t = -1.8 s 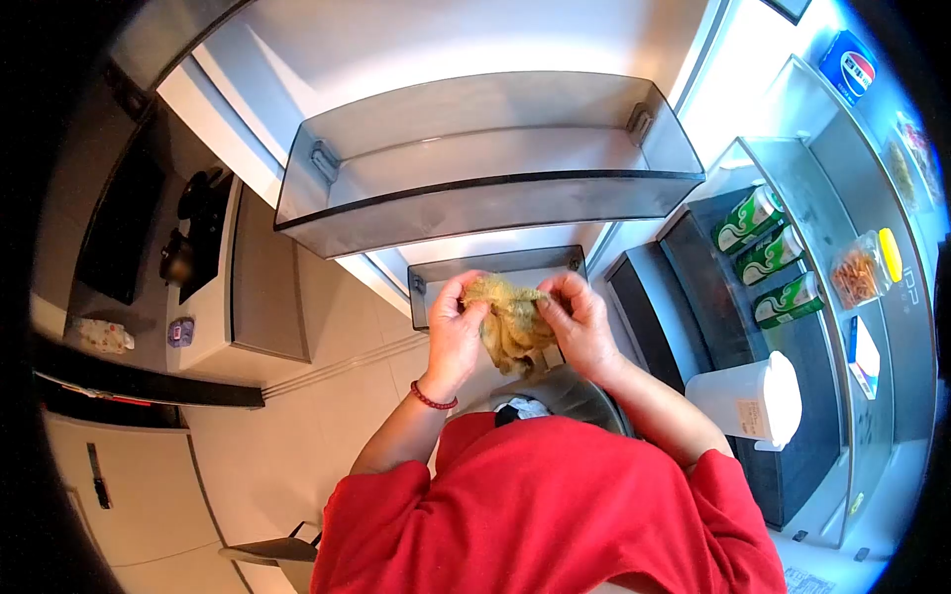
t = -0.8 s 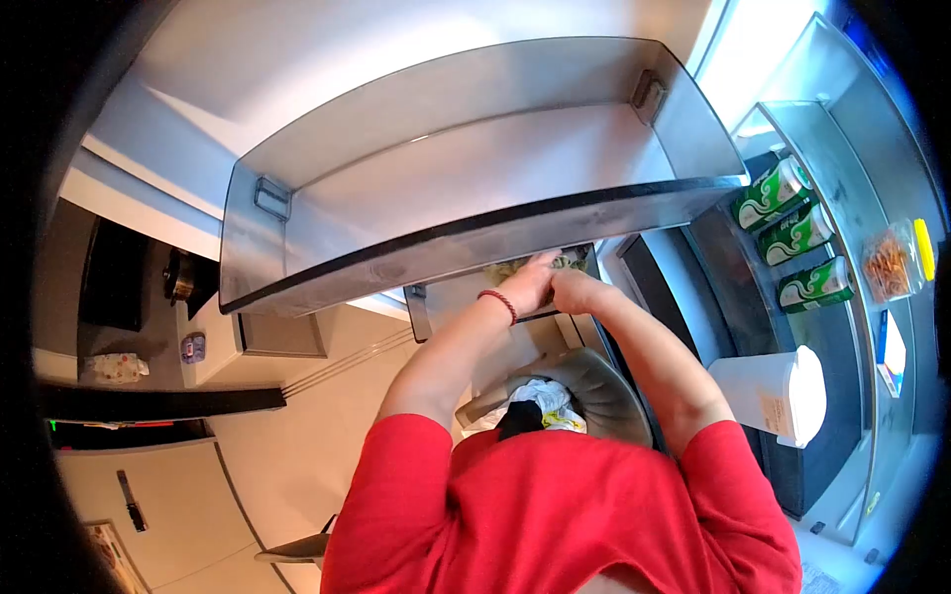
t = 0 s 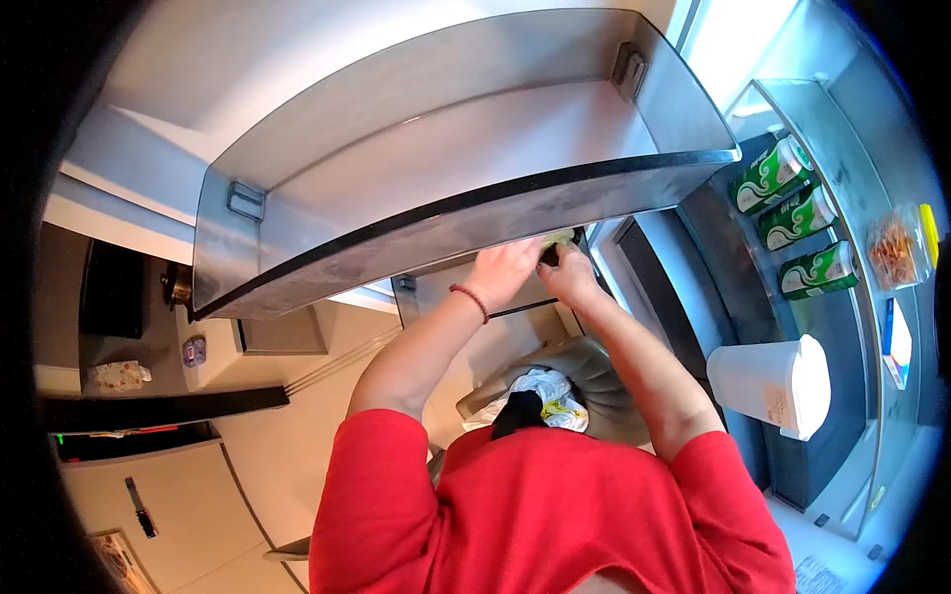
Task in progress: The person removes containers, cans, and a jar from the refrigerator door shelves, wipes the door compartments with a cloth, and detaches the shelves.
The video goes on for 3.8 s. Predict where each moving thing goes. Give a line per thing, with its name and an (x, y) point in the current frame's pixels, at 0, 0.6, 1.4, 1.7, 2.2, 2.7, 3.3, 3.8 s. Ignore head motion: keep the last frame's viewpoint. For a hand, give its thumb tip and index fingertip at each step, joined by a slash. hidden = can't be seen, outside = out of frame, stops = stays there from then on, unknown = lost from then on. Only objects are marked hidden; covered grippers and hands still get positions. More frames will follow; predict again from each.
yellow-green cleaning cloth: (553, 242) (451, 277) (489, 269) (503, 267) (455, 275) (483, 274) (517, 274) (499, 263)
left hand: (526, 257)/(543, 232) (423, 280)/(415, 262) (543, 257)/(552, 242) (479, 269)/(477, 252) (455, 291)/(436, 280) (566, 256)/(559, 253) (507, 288)/(520, 281) (492, 280)/(488, 256)
right hand: (538, 265)/(550, 250) (492, 304)/(500, 294) (538, 257)/(548, 241) (534, 277)/(534, 231) (487, 289)/(469, 272) (544, 268)/(547, 262) (532, 283)/(534, 277) (492, 288)/(492, 251)

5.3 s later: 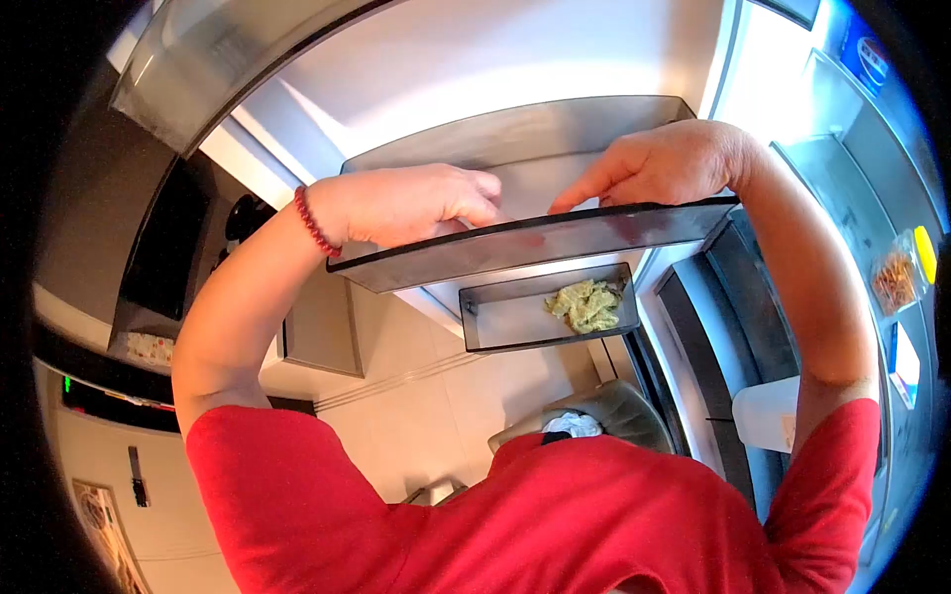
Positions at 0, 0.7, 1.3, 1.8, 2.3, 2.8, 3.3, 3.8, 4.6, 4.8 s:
left hand: (469, 248)/(480, 237) (475, 191)/(483, 180) (285, 329)/(282, 306) (418, 366)/(409, 363) (580, 302)/(587, 287) (583, 311)/(596, 290) (626, 220)/(655, 192) (670, 225)/(681, 234) (685, 220)/(691, 232) (680, 203)/(682, 207)
right hand: (603, 214)/(557, 215) (596, 197)/(569, 189) (540, 367)/(458, 337) (562, 373)/(564, 365) (609, 303)/(610, 315) (604, 312)/(619, 280) (738, 281)/(759, 249) (730, 210)/(711, 199) (732, 226)/(711, 222) (738, 217)/(711, 227)

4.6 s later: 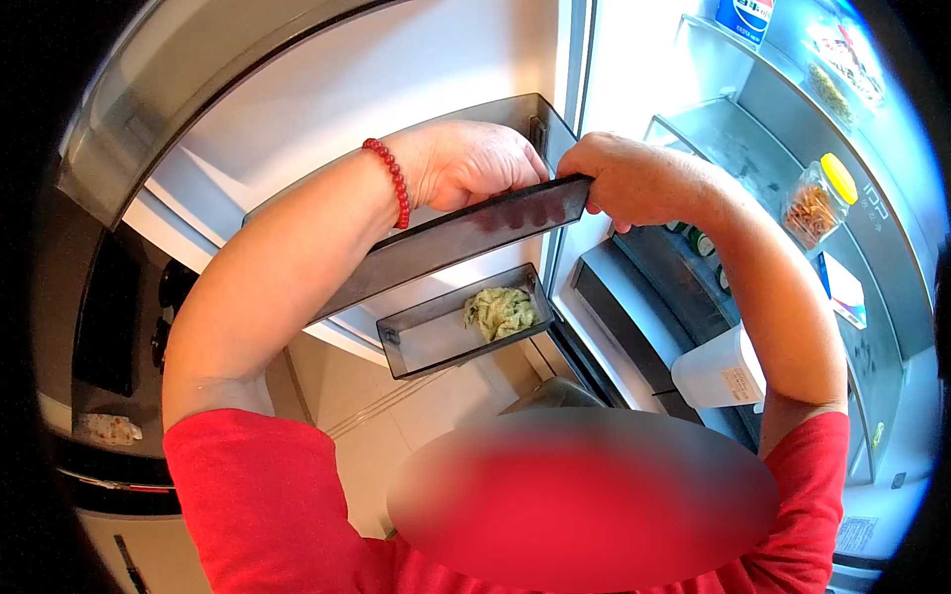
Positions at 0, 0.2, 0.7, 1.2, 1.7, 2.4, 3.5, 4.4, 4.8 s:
yellow-green cleaning cloth: (501, 312) (501, 312) (501, 312) (501, 312) (501, 312) (501, 312) (506, 298) (475, 326) (464, 329)
left hand: (550, 205)/(559, 215) (544, 191)/(549, 194) (549, 220)/(552, 221) (546, 206)/(549, 211) (531, 193)/(527, 194) (268, 332)/(289, 337) (513, 319)/(510, 296) (459, 321)/(461, 300) (525, 305)/(532, 305)
right hand: (601, 200)/(581, 202) (603, 189)/(581, 206) (599, 191)/(578, 205) (598, 202)/(579, 206) (600, 191)/(573, 198) (486, 339)/(444, 328) (517, 313)/(517, 298) (485, 335)/(477, 329) (515, 329)/(518, 326)

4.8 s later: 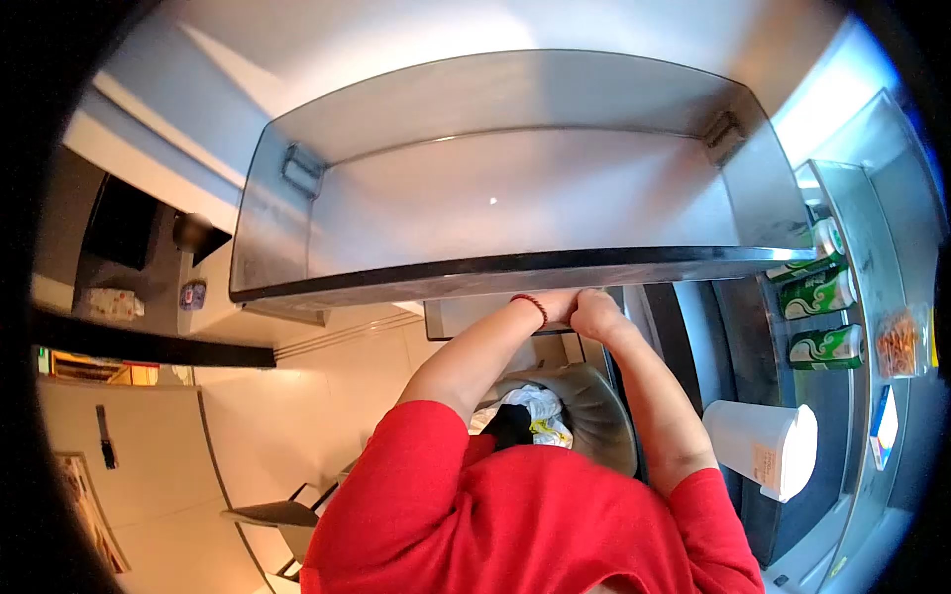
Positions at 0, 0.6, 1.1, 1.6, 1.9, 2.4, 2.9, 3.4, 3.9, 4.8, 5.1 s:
yellow-green cleaning cloth: (518, 296) (497, 294) (507, 309) (517, 322) (524, 319) (573, 400) (566, 320) (495, 310) (556, 305) (493, 305) (500, 316)
left hand: (591, 289)/(597, 290) (464, 287)/(458, 282) (559, 288)/(560, 269) (499, 311)/(497, 291) (524, 302)/(525, 287) (564, 391)/(574, 388) (521, 321)/(543, 313) (438, 311)/(456, 293) (491, 288)/(517, 277) (421, 304)/(433, 287) (443, 324)/(463, 313)
right hand: (574, 316)/(578, 312) (523, 312)/(523, 310) (572, 289)/(571, 277) (552, 316)/(548, 310) (534, 305)/(537, 297) (593, 396)/(585, 392) (618, 307)/(602, 296) (545, 291)/(522, 281) (617, 300)/(596, 281) (587, 306)/(552, 288) (584, 311)/(553, 292)

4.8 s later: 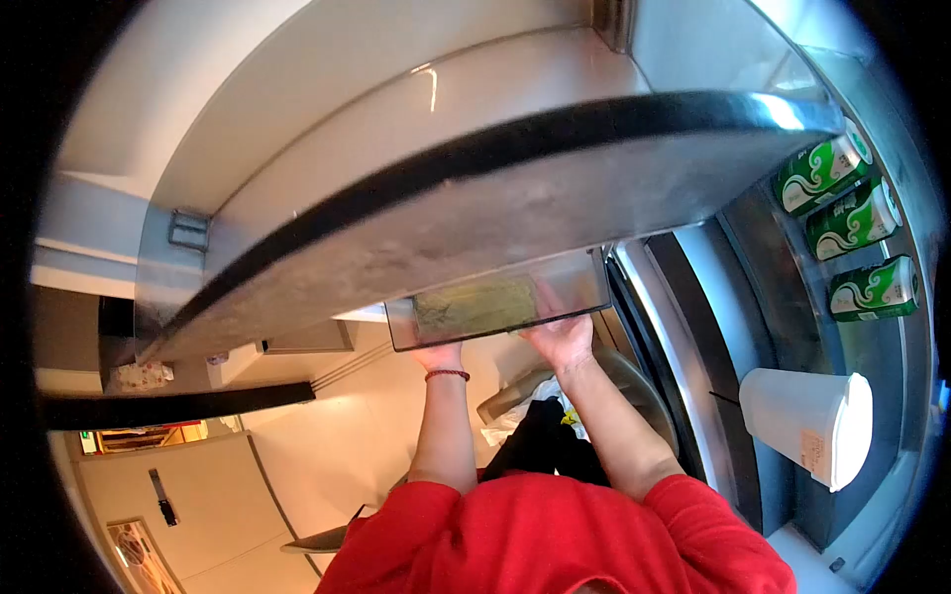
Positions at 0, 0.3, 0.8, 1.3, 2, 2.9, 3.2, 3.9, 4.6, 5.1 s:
yellow-green cleaning cloth: (475, 307) (486, 318) (541, 308) (553, 340) (421, 149) (245, 236) (275, 210) (391, 292) (568, 345) (494, 332)
left hand: (405, 320)/(416, 300) (431, 338)/(452, 321) (480, 316)/(491, 293) (512, 323)/(536, 312) (375, 308)/(346, 185) (263, 340)/(227, 294) (278, 314)/(242, 265) (387, 425)/(358, 392) (497, 389)/(516, 265) (380, 401)/(410, 309)
right hand: (580, 288)/(536, 276) (579, 294)/(540, 279) (630, 303)/(604, 291) (606, 317)/(584, 309) (639, 257)/(595, 133) (288, 180)/(267, 175) (401, 141)/(365, 136) (628, 396)/(594, 161) (699, 520)/(714, 310) (462, 434)/(350, 430)

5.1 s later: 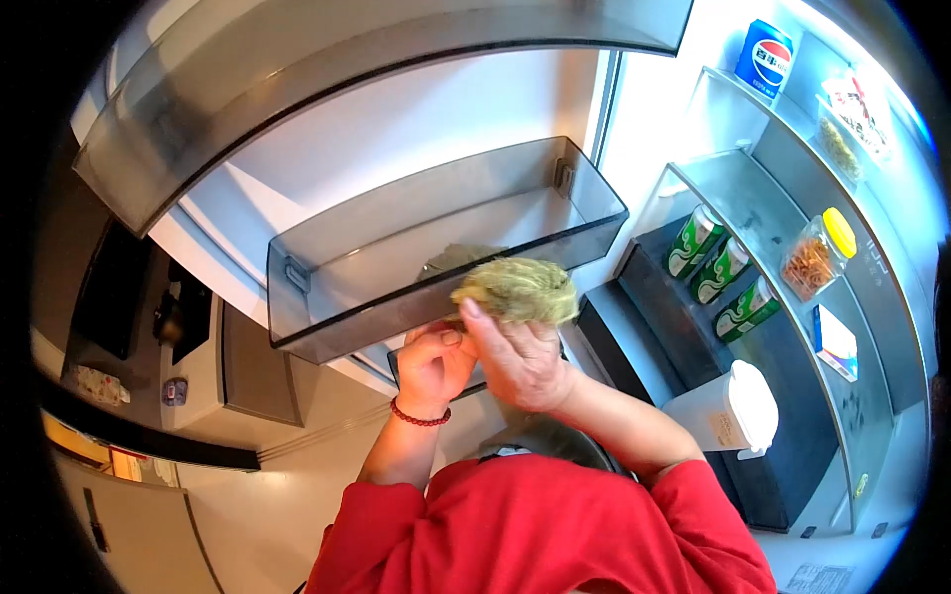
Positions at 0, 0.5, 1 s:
yellow-green cleaning cloth: (508, 288) (489, 287) (441, 297)
left hand: (440, 337)/(463, 292) (401, 336)/(426, 262) (416, 333)/(429, 275)
right hand: (488, 342)/(465, 302) (508, 313)/(478, 284) (481, 327)/(447, 308)

